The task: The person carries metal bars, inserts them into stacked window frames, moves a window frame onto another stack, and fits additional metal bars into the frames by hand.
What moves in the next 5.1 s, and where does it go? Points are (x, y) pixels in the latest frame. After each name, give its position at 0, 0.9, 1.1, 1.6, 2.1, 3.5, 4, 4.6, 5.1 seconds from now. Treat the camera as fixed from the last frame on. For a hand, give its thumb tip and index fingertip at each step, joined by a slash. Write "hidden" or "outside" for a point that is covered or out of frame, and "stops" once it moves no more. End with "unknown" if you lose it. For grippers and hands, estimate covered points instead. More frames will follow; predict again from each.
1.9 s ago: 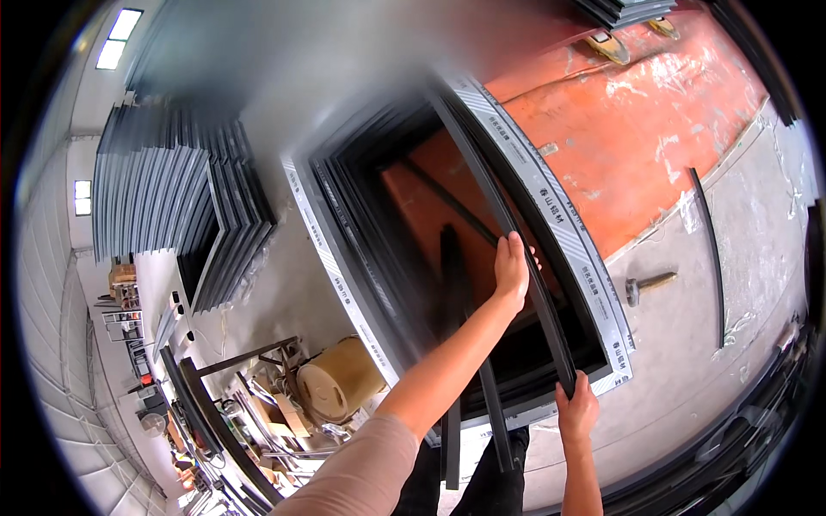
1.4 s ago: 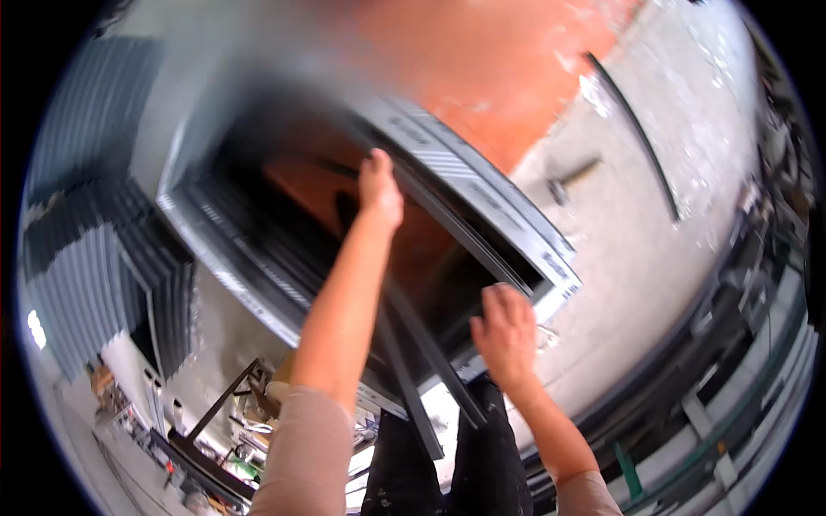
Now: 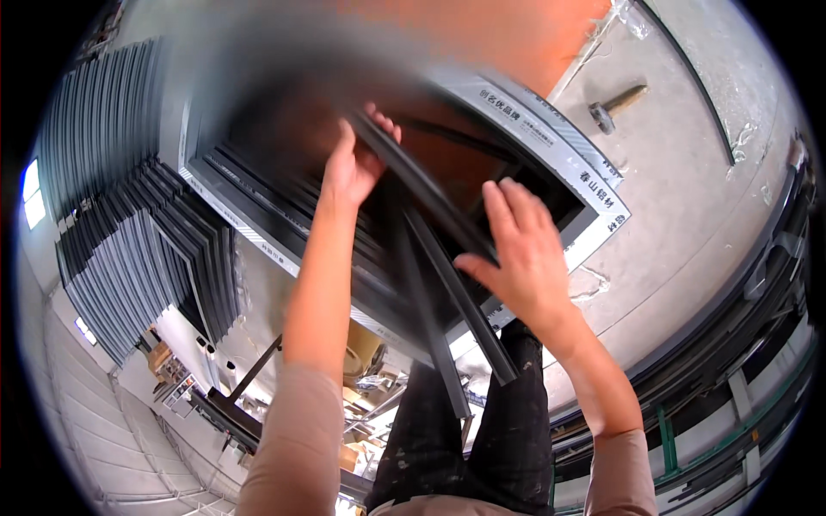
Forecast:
dark metal bar: (398, 161) (439, 252) (436, 251) (418, 260) (418, 260) hidden hidden hidden hidden
dark metal bar: hidden (423, 281) (401, 283) (339, 242) (435, 275) (442, 111) (432, 128) (438, 216) (472, 232)
bunch of dark metal bars: (432, 284) (417, 280) (411, 280) (357, 276) (357, 276) (438, 249) (464, 264) (431, 262) (455, 246)
left hand: (340, 121)/(370, 107) (440, 298)/(426, 304) (410, 305)/(401, 305) (350, 306)/(362, 277) (377, 284)/(369, 262) (381, 62)/(395, 67) (357, 70)/(380, 69) (429, 315)/(415, 305) (487, 313)/(473, 299)
right hand: (482, 244)/(496, 186) (463, 299)/(464, 277) (445, 307)/(441, 290) (391, 359)/(403, 310) (624, 316)/(618, 257) (466, 276)/(468, 256) (510, 285)/(511, 271) (511, 320)/(515, 281) (499, 264)/(513, 237)

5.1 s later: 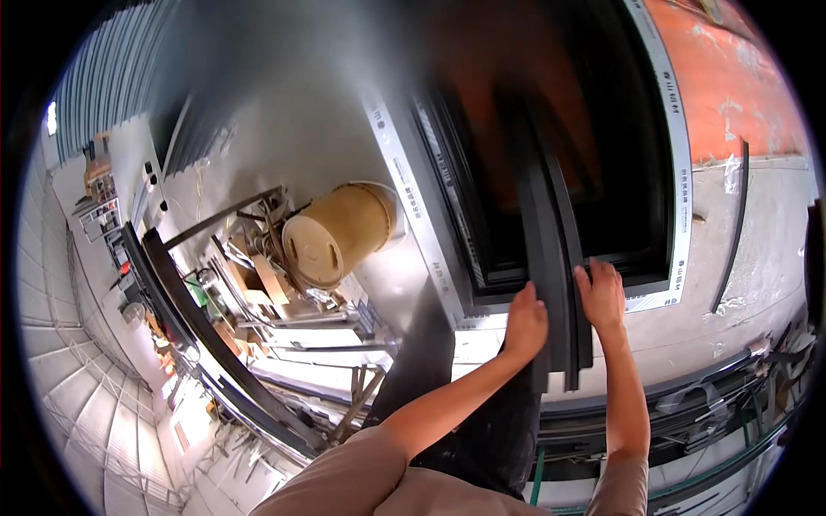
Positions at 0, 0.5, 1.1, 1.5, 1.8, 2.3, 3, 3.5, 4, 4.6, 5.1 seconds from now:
bunch of dark metal bars: (549, 232) (572, 212) (584, 226) stops
dark metal bar: hidden hidden hidden hidden (243, 432) (253, 450) (230, 448) (427, 213) (422, 132) (433, 167) (430, 190)
left hand: (538, 303)/(528, 284) (523, 303)/(524, 291) (464, 238)/(440, 239) (466, 236)/(440, 235) (380, 324)/(371, 315) (310, 467)/(310, 469) (269, 448)/(279, 447) (476, 368)/(455, 340) (439, 238)/(434, 235) stops
right hand: (578, 272)/(594, 258) (588, 260)/(622, 224) (462, 249)/(467, 257) (480, 241)/(475, 246) (479, 239)/(489, 236) (640, 286)/(649, 288) (568, 300)/(579, 282) (475, 285)/(496, 256) (456, 195)/(469, 172) (448, 195)/(462, 171) (435, 194)/(448, 169)

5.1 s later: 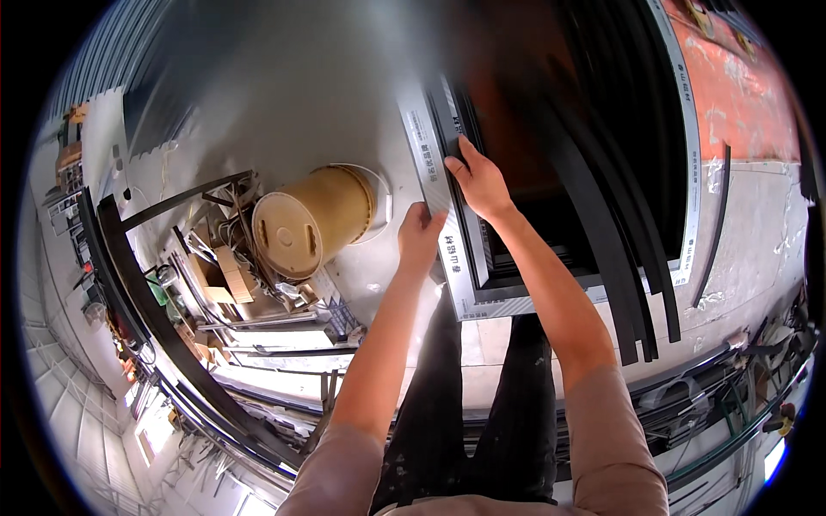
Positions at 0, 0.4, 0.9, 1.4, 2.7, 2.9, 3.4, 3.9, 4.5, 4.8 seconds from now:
dark metal bar: (452, 148) (449, 152) (441, 144) (441, 103) (678, 171) (690, 143) (674, 105) (679, 170) (676, 159) (669, 158)
left hand: (441, 213)/(436, 211) (441, 213)/(433, 214) (435, 213)/(427, 210) (448, 214)/(439, 213) (449, 213)/(430, 196) (584, 219)/(574, 196) (662, 236)/(655, 228) (660, 229)/(647, 227) (662, 216)/(656, 216) (658, 213)/(652, 211)
right hand: (449, 159)/(461, 136) (445, 162)/(457, 134) (442, 161)/(454, 128) (458, 166)/(463, 137) (668, 209)/(678, 191) (682, 196)/(690, 183) (664, 144)/(670, 134) (688, 237)/(683, 240) (594, 310)/(598, 292) (598, 308)/(601, 289)

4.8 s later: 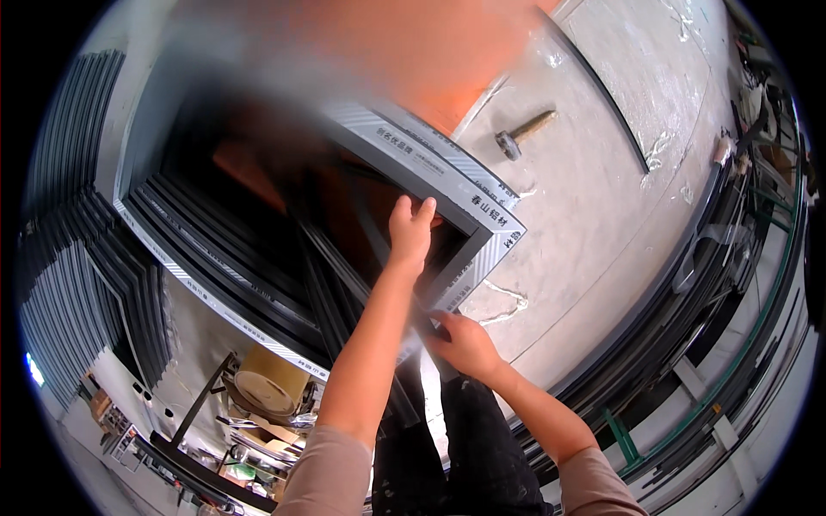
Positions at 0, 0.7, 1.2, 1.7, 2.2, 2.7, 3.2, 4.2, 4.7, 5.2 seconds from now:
bunch of dark metal bars: (342, 310) (342, 310) (366, 269) (363, 264) (359, 257) (354, 248) stops
dark metal bar: (374, 157) (299, 100) stops
dark metal bar: (361, 284) (322, 241) (182, 304) (193, 467) outside outside outside hidden hidden hidden
dark metal bar: hidden hidden hidden outside outside outside (197, 391) (197, 311) (223, 311) (250, 316)
left hand: (432, 199)/(431, 200) (412, 344)/(409, 325) (417, 374)/(428, 375) (325, 478)/(318, 471) outside outside (355, 478)/(336, 471) (282, 315)/(291, 318) (282, 319)/(290, 324) (275, 321)/(281, 317)
right hand: (428, 338)/(433, 313) (402, 318)/(407, 272) (343, 386)/(330, 340) (301, 478)/(269, 457) (306, 508)/(287, 499) outside/(287, 515) (278, 452)/(222, 441) (280, 314)/(290, 297) (268, 305)/(283, 293) (265, 296)/(276, 276)

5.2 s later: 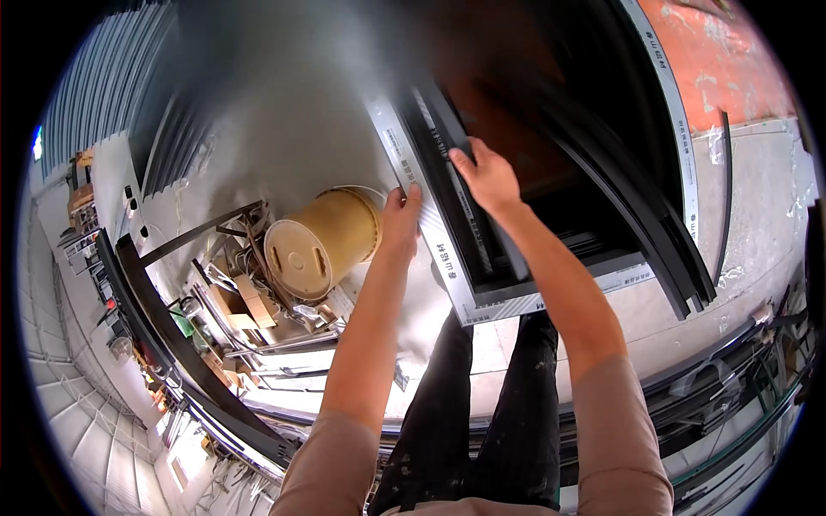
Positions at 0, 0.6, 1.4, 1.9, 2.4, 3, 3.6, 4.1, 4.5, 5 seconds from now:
dark metal bar: (465, 155) (450, 167) (440, 178) (440, 181) (440, 183) (410, 134) (362, 44) (345, 22) (345, 20) (335, 19)
left hand: (416, 187)/(417, 188) (417, 184)/(421, 185) (416, 183)/(424, 188) (418, 180)/(420, 190) (454, 190)/(412, 194) (455, 192)/(416, 199) (463, 178)/(416, 177) (417, 72)/(376, 81) stops
right hand: (454, 151)/(467, 142) (482, 233)/(481, 215) (470, 258)/(483, 263) (465, 257)/(468, 252) (463, 269)/(477, 260) (471, 196)/(473, 182) (369, 19)/(389, 25) outside/(376, 0) outside outside

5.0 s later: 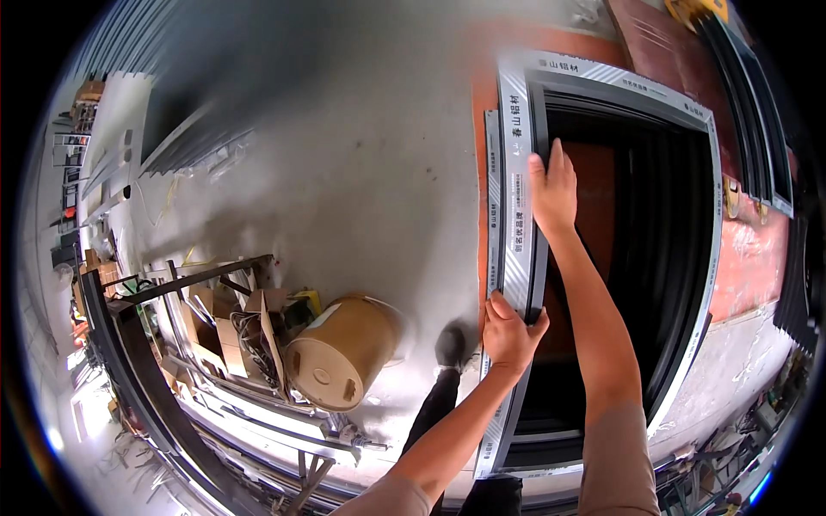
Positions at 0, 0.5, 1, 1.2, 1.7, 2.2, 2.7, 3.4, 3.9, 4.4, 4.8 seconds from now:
dark metal bar: (538, 264) (540, 267) (540, 308) (545, 345) (545, 404) (545, 404) (545, 404) (545, 404) (545, 404) (545, 404) hidden
left hand: (541, 310)/(504, 300) (544, 312)/(505, 297) (537, 304)/(499, 289) (543, 297)/(502, 283) (478, 452)/(453, 428) (483, 480)/(486, 470) (470, 440)/(490, 435) (480, 450)/(496, 441) (452, 469)/(443, 460) (565, 472)/(556, 465) (682, 456)/(677, 455)
right hand: (530, 156)/(559, 140) (533, 159)/(533, 166) (544, 328)/(549, 315) (536, 450)/(540, 442) (489, 509)/(502, 502) outside (497, 481)/(500, 474) (513, 445)/(512, 442) outside outside outside

